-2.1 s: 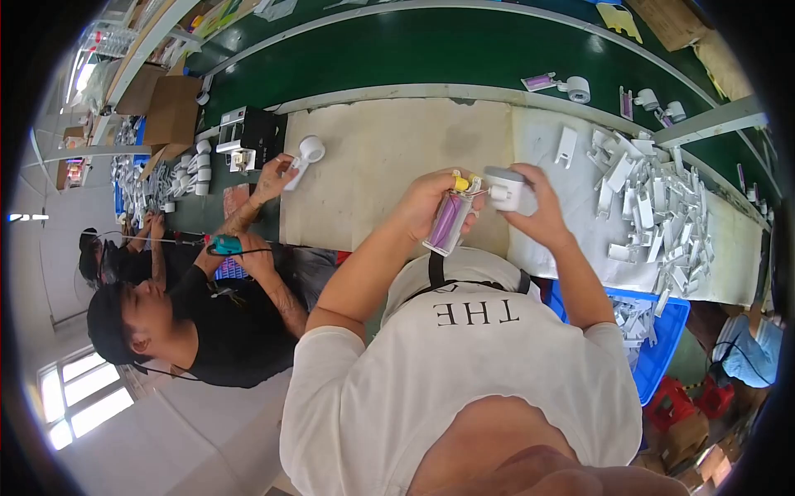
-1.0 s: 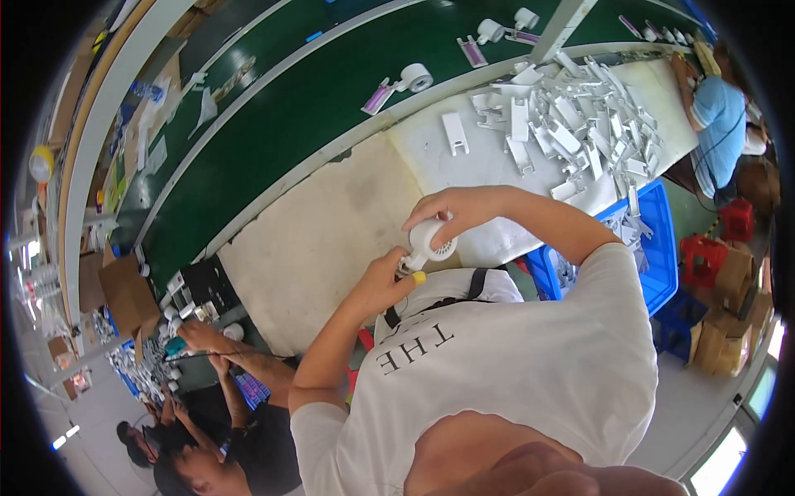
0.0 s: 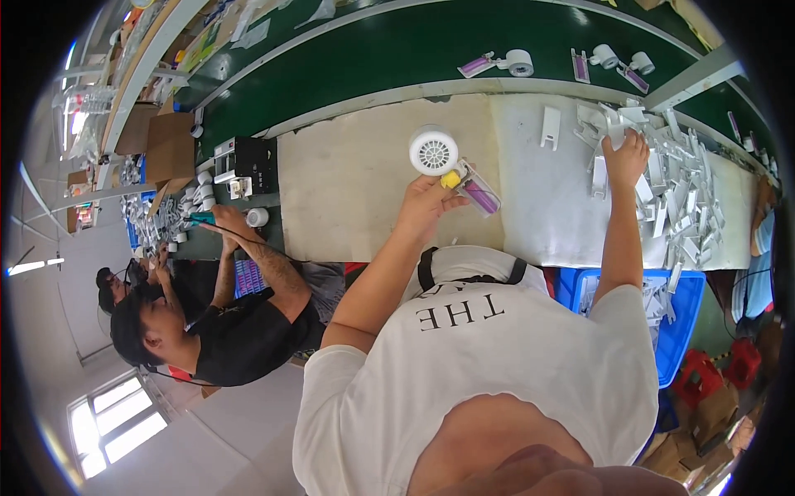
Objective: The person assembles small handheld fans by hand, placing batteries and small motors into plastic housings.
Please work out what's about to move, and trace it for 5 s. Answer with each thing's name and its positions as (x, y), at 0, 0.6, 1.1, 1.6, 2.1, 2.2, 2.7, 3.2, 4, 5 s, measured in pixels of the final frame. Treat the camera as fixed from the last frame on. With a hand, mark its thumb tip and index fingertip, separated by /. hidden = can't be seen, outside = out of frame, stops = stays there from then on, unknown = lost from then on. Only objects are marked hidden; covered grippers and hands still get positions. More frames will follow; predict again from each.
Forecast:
white handheld fan with purple battery: (452, 171) (415, 184) (391, 170) (346, 156) (256, 219) stops
white handheld fan with purple battery: (501, 63) (501, 63) (501, 63) (476, 68) (469, 92) (466, 117) (471, 192) (467, 225) (482, 221) (465, 180)
white plastic handle cover: (617, 134) (457, 181) (449, 176) hidden hidden hidden hidden hidden hidden hidden
left hand: (453, 176)/(465, 165) (431, 177)/(432, 154) (417, 164)/(418, 144) (350, 173)/(342, 167) (379, 145)/(378, 136) (414, 142)/(411, 122) (441, 185)/(456, 179) (453, 203)/(471, 206) (467, 221)/(472, 212) (466, 184)/(475, 186)
right hand: (612, 141)/(631, 134) (464, 202)/(461, 160) (461, 185)/(470, 183) (481, 96)/(484, 66) (493, 85)/(459, 74) (491, 102)/(453, 94) (504, 185)/(479, 154) (485, 224)/(497, 178) (542, 210)/(525, 188) (619, 184)/(632, 169)

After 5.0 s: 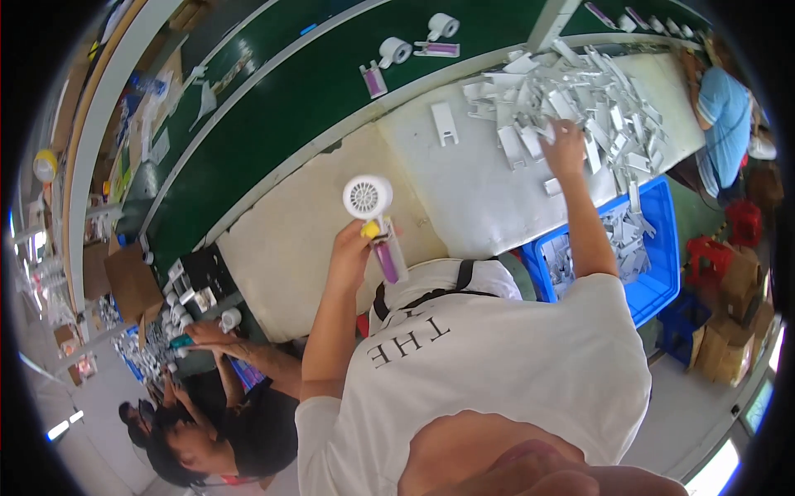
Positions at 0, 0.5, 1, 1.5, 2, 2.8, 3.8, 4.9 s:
white handheld fan with purple battery: (375, 223) (364, 212) (351, 216) (324, 234) (282, 215) (267, 257) stops
white handheld fan with purple battery: (385, 64) (385, 64) (385, 64) (385, 64) (385, 64) (343, 82) (368, 272) (403, 262)
white plastic handle cover: hidden (551, 132) (510, 139) (355, 221) (334, 207) hidden hidden hidden
left hand: (379, 225)/(392, 220) (368, 209)/(377, 189) (362, 215)/(363, 192) (337, 226)/(334, 205) (300, 208)/(292, 185) (298, 232)/(285, 229) (358, 245)/(369, 234) (406, 255)/(412, 253)
right hand: (540, 140)/(547, 119) (549, 141)/(549, 120) (505, 153)/(513, 122) (365, 236)/(339, 208) (356, 200)/(376, 207) (350, 113)/(362, 102) (428, 211)/(411, 184) (455, 190)/(445, 179)

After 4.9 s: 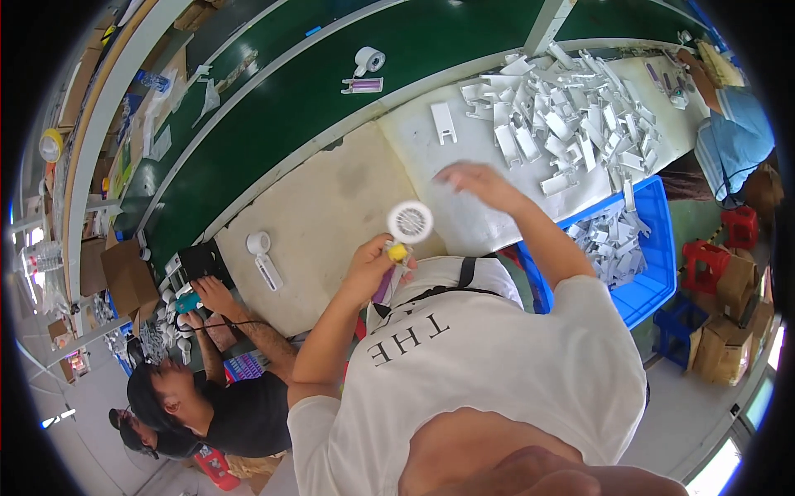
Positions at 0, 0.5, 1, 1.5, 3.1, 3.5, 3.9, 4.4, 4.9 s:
white handheld fan with purple battery: (401, 244) (366, 223) (348, 228) (328, 230) (294, 194) (300, 199) (293, 197) (283, 209) (291, 207)
white plastic handle cover: hidden (509, 138) (468, 194) (408, 204) (313, 186) (312, 191) (307, 190) (299, 198) (389, 115)
left hand: (402, 248)/(408, 248) (368, 226)/(378, 214) (343, 241)/(352, 223) (320, 248)/(323, 229) (288, 191)/(293, 181) (294, 197)/(300, 185) (284, 196)/(290, 183) (275, 208)/(276, 192) (274, 222)/(279, 202)
right hand: (449, 186)/(440, 176) (502, 150)/(508, 138) (477, 209)/(461, 188) (418, 217)/(402, 189) (322, 189)/(342, 186) (315, 202)/(327, 185) (307, 200)/(329, 190) (317, 201)/(308, 172) (384, 139)/(381, 114)

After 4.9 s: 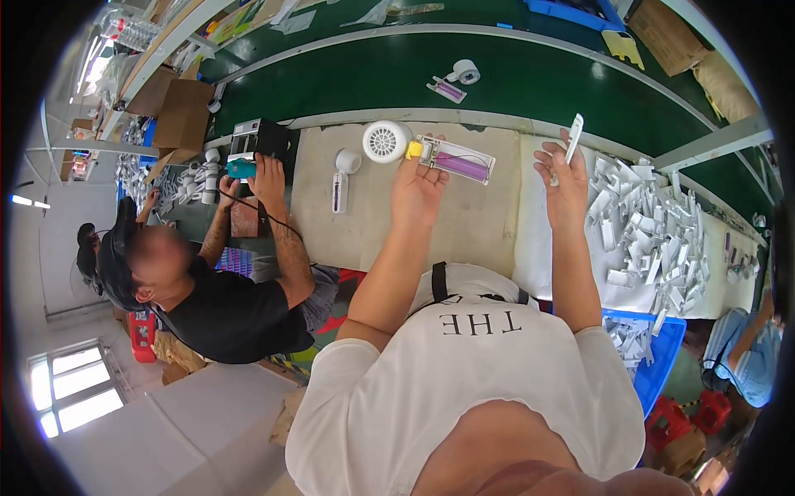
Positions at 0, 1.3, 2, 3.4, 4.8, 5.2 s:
white handheld fan with purple battery: (420, 150) (459, 182) (461, 178) (446, 163) (432, 171) (420, 207)
white plastic handle cover: (570, 144) (513, 203) (535, 177) (485, 174) (467, 178) (439, 224)
left hand: (412, 152)/(426, 139) (465, 184)/(474, 183) (466, 181)/(471, 174) (450, 162)/(451, 147) (442, 170)/(438, 157) (422, 208)/(423, 203)
right hand: (559, 158)/(560, 138) (504, 218)/(506, 182) (516, 209)/(526, 168) (494, 184)/(497, 191) (468, 193)/(477, 152) (467, 193)/(467, 174)

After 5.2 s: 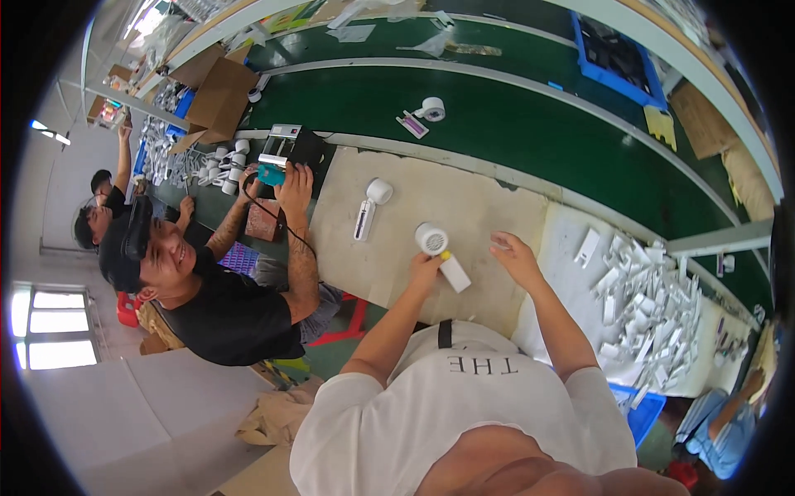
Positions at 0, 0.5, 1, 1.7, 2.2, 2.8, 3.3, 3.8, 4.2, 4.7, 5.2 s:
white handheld fan with purple battery: (440, 253) (429, 251) (412, 245) (463, 257) (465, 253) (494, 249) (497, 234) (501, 231) (517, 235) (477, 222) (482, 235)
white handheld fan with purple battery: (422, 117) (421, 116) (475, 177) (494, 189) stops
white plastic handle cover: (455, 273) (446, 270) (428, 263) hidden hidden (498, 275) (508, 261) (510, 254) (526, 252) (555, 241) (544, 259)
left hand: (442, 254)/(444, 249) (426, 252)/(430, 251) (414, 245)/(418, 243) (460, 248)/(476, 258) (457, 251)/(472, 252) (493, 248)/(504, 246) (501, 240)/(504, 235) (504, 234)/(507, 227) (513, 246)/(515, 237) (473, 222)/(483, 220) (481, 232)/(489, 235)
right hand: (490, 252)/(493, 233) (438, 124)/(427, 105) (489, 222)/(493, 192) (444, 364)/(444, 360) (445, 352)/(447, 349) (451, 353)/(448, 349) (472, 355)/(469, 351) (514, 251)/(516, 233) (515, 249)/(527, 230) (539, 246)/(558, 230) (502, 264)/(501, 261)

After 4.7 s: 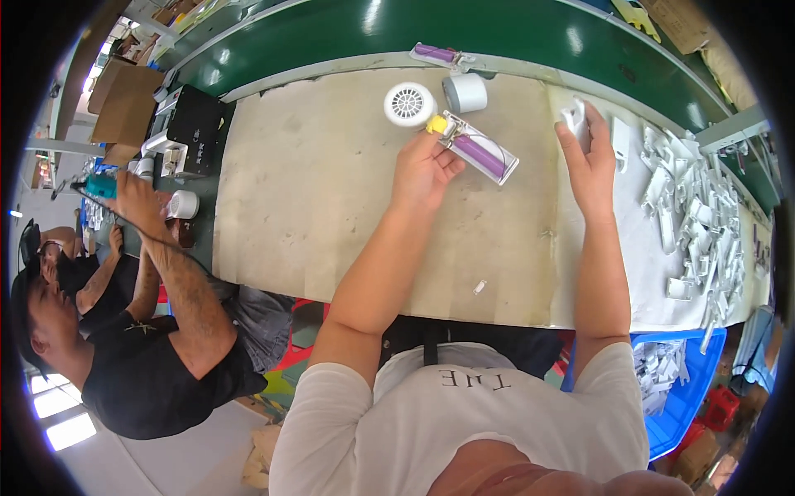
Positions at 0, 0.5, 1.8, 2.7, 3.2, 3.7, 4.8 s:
white handheld fan with purple battery: (442, 126) (455, 143) (477, 155) (469, 150) (468, 145) (460, 136) (451, 135)
white plastic handle cover: (576, 126) (563, 163) stops
left hand: (435, 126)/(451, 123) (453, 140)/(466, 145) (480, 157)/(486, 158) (472, 147)/(480, 156) (473, 147)/(480, 148) (465, 139)/(469, 133) (458, 136)/(462, 137)
right hand: (554, 137)/(574, 111) (504, 179)/(500, 176) (491, 207)/(491, 177) (508, 222)/(494, 208) (488, 187)/(497, 164) (479, 171)/(494, 159) (473, 163)/(490, 157)

